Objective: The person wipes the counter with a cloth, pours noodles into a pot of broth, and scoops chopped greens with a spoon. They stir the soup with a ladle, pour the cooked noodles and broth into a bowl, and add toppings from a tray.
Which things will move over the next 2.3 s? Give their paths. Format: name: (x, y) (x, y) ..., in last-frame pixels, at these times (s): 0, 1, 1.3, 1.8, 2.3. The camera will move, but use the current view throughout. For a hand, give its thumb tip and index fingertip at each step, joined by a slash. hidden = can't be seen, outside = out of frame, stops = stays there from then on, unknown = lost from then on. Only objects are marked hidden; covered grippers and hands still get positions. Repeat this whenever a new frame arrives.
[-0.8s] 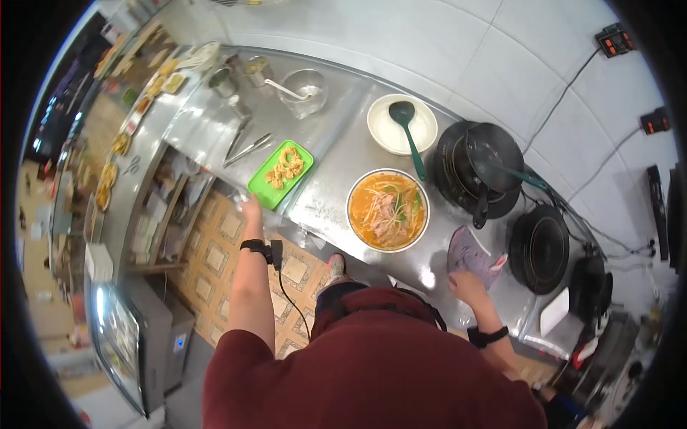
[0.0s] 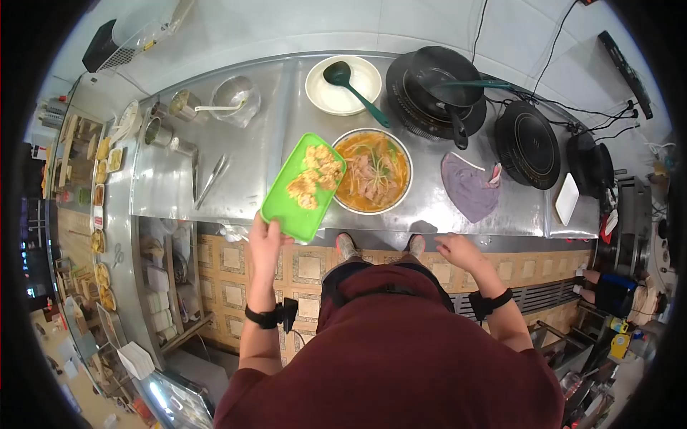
green plastic tray: (304, 188) (591, 205) (568, 202) (570, 201) (537, 218)
bowl of noodle soup: (370, 172) (370, 172) (371, 170) (362, 170) (327, 187)
pile of fried topping pieces: (315, 176) (514, 172) (480, 168) (365, 170) (254, 193)
left hand: (275, 218)/(272, 206) (551, 223)/(546, 209) (437, 211)/(425, 205) (342, 201)/(339, 185) (295, 227)/(296, 202)
right hand: (441, 248)/(438, 240) (578, 227)/(574, 224) (568, 223)/(564, 222) (559, 216)/(548, 222) (425, 162)/(413, 171)

